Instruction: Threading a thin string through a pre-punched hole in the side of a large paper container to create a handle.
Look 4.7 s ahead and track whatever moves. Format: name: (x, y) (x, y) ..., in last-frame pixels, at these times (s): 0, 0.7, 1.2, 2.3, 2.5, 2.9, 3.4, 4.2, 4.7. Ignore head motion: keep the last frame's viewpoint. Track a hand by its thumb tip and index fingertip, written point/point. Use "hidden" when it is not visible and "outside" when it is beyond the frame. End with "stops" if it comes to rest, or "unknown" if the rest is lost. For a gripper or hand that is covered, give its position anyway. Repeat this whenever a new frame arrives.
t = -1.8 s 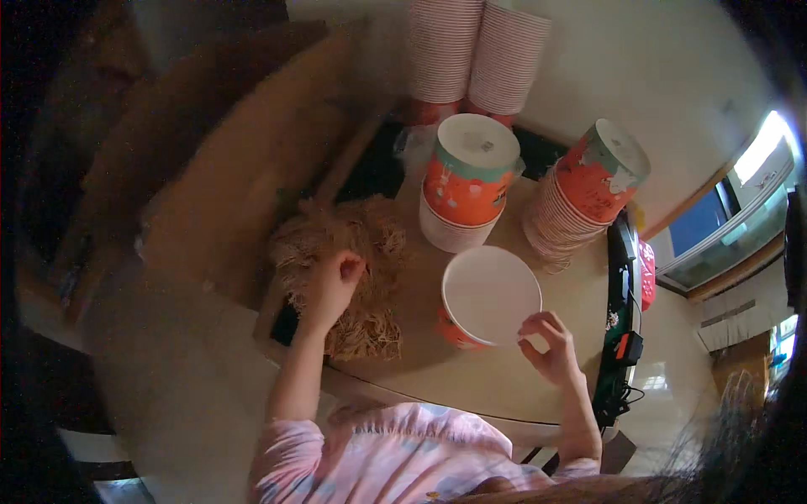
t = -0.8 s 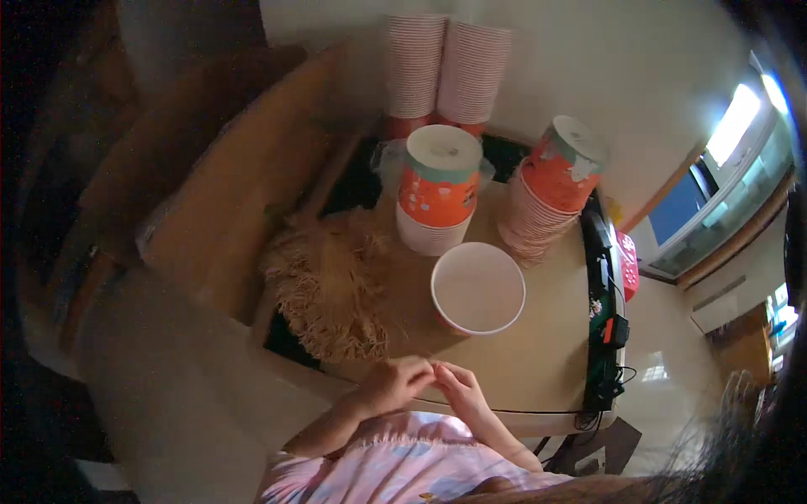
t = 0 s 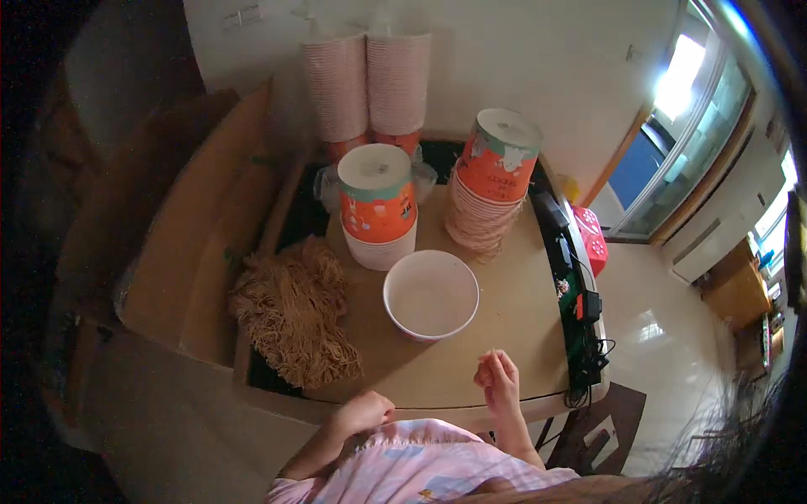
orange paper bucket with white interior: (431, 296) (422, 303) (409, 311) (416, 314) (416, 312) (422, 313) stops
thin tan string: (441, 394) (421, 407) (420, 407) (429, 403) (430, 403) (437, 402) (436, 402) (438, 401) (439, 396)
left hand: (389, 415)/(385, 415) (422, 339)/(426, 333) (431, 346)/(437, 332) (444, 354)/(452, 337) (441, 351)/(447, 333) (445, 351)/(453, 333) (447, 354)/(454, 337) (447, 356)/(455, 339) (455, 347)/(460, 332)
right hand: (493, 354)/(483, 360) (441, 357)/(437, 354) (444, 356)/(441, 352) (449, 354)/(447, 349) (458, 356)/(450, 360) (454, 354)/(447, 350) (454, 355)/(447, 350) (457, 355)/(450, 352) (463, 347)/(455, 342)

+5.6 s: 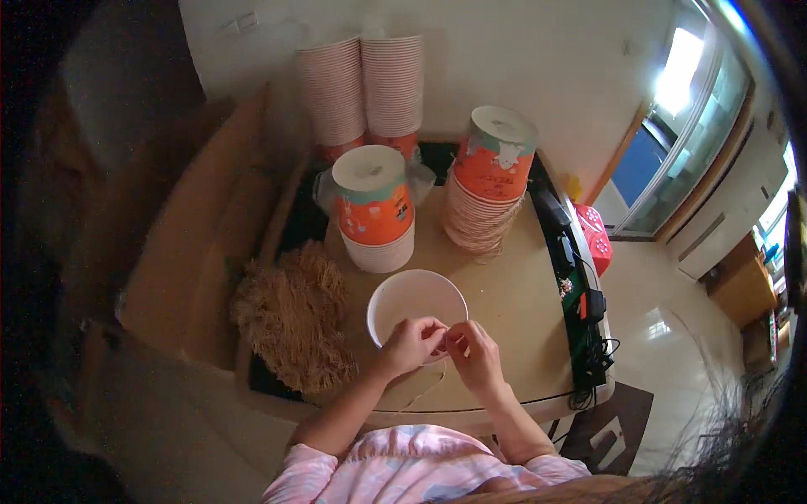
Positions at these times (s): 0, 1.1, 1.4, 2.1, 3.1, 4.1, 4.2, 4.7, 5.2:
orange paper bucket with white interior: (417, 316) (414, 326) (416, 327) (414, 327) (412, 325) (406, 323) (409, 327) (405, 332) (407, 334)
thin tan string: (436, 382) (435, 378) (437, 377) (435, 377) (423, 380) (421, 377) (417, 385) (406, 400) (404, 403)
left hand: (443, 333)/(444, 333) (455, 323)/(454, 323) (447, 310)/(450, 312) (444, 313)/(448, 315) (457, 322)/(454, 339) (456, 324)/(457, 326) (456, 329)/(455, 328) (452, 337)/(450, 333) (450, 330)/(447, 327)
right hand: (451, 342)/(453, 336) (461, 328)/(462, 321) (461, 330)/(460, 315) (456, 330)/(457, 315) (453, 338)/(452, 334) (463, 328)/(464, 325) (465, 326)/(465, 324) (461, 330)/(458, 330) (460, 329)/(456, 330)

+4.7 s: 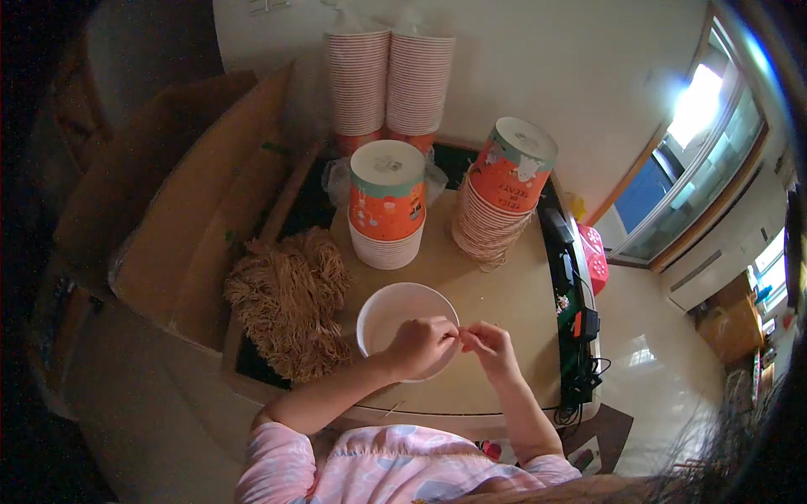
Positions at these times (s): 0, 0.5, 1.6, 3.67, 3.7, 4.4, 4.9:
orange paper bucket with white interior: (407, 331) (408, 333) (405, 334) (413, 320) (412, 320) (413, 315) (431, 304)
thin tan string: (401, 399) (398, 402) (401, 394) (408, 387) (408, 387) (429, 329) (438, 312)
left hand: (454, 341)/(452, 337) (452, 334)/(449, 330) (441, 339)/(439, 332) (439, 330)/(435, 327) (440, 330)/(435, 328) (428, 332)/(431, 334) (425, 326)/(434, 325)
right hand: (463, 335)/(459, 335) (462, 334)/(457, 335) (453, 340)/(457, 324) (450, 337)/(450, 332) (450, 337)/(451, 332) (468, 327)/(469, 321) (450, 342)/(446, 331)

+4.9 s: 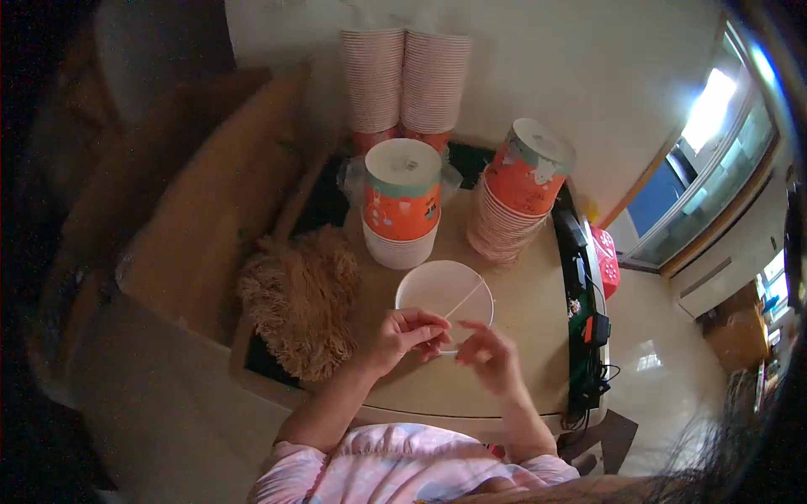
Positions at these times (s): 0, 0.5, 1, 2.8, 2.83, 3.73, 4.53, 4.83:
orange paper bucket with white interior: (444, 306) (444, 307) (428, 289) (419, 301) (419, 301) (415, 314) stops
thin tan string: (450, 315) (440, 320) (425, 356) (443, 341) (443, 341) (449, 352) (457, 336) (459, 334)
left hand: (437, 329)/(446, 327) (412, 339)/(421, 332) (443, 326)/(437, 321) (439, 344)/(447, 333) (439, 344)/(447, 333) (447, 346)/(450, 341) (458, 340)/(452, 340) (459, 338)/(453, 340)
right hand: (461, 345)/(457, 334) (498, 338)/(496, 329) (418, 451)/(402, 438) (451, 345)/(449, 339) (451, 345)/(449, 339) (452, 350)/(449, 343) (488, 319)/(490, 323) (475, 333)/(474, 327)

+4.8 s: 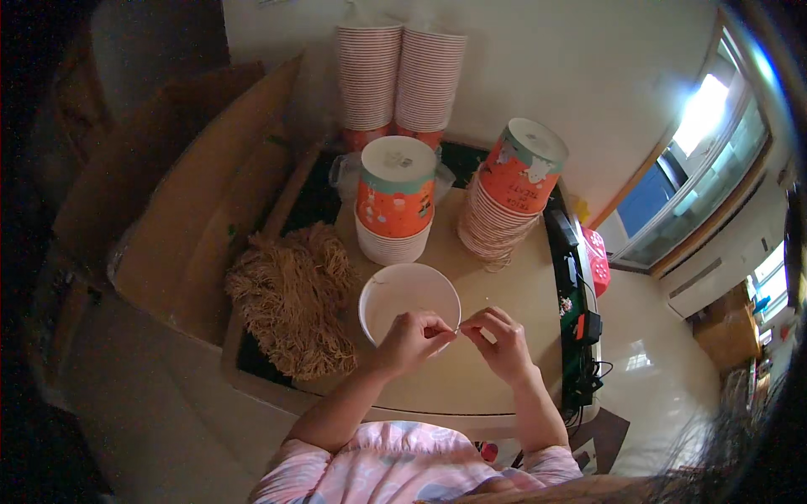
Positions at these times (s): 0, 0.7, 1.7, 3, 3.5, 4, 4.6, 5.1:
thin tan string: (454, 331) (432, 321) (445, 332) (439, 317) (442, 321) (434, 319) (434, 321) (437, 331)
left hand: (453, 335)/(447, 337) (427, 302)/(422, 290) (439, 335)/(443, 335) (441, 320)/(443, 324) (438, 321)/(442, 322) (429, 320)/(432, 319) (429, 320)/(431, 320) (433, 338)/(437, 337)
right hand: (469, 331)/(469, 325) (464, 323)/(464, 320) (456, 323)/(457, 320) (452, 332)/(449, 323) (449, 326)/(449, 323) (440, 330)/(443, 323) (442, 328)/(438, 324) (447, 333)/(442, 329)

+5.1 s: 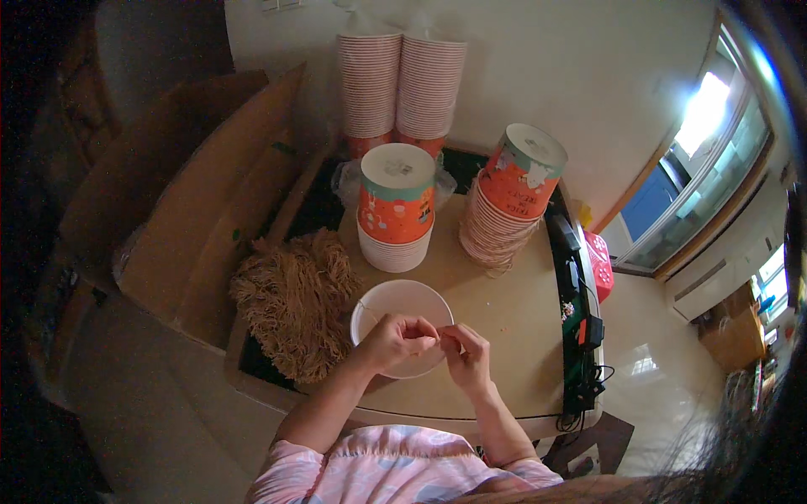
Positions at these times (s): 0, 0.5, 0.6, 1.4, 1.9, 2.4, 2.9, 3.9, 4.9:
orange paper bucket with white interior: (402, 329) (401, 328) (398, 326) (414, 352) (431, 359) (437, 380) (576, 171) (532, 177) (524, 169)
thin tan string: (436, 335) (441, 328) (441, 330) (465, 333) (414, 306) hidden hidden hidden hidden
left hand: (432, 343)/(436, 341) (436, 328)/(437, 331) (438, 334)/(437, 339) (454, 332)/(454, 337) (398, 306)/(395, 306) (425, 334)/(427, 328) (420, 329)/(425, 307) (444, 349)/(445, 323) (442, 343)/(445, 320)
right hand: (446, 338)/(441, 334) (449, 336)/(448, 332) (451, 334)/(450, 330) (468, 339)/(469, 332) (471, 313)/(468, 314) (454, 337)/(444, 328) (629, 185)/(639, 155) (534, 210)/(556, 154) (510, 336)/(523, 316)

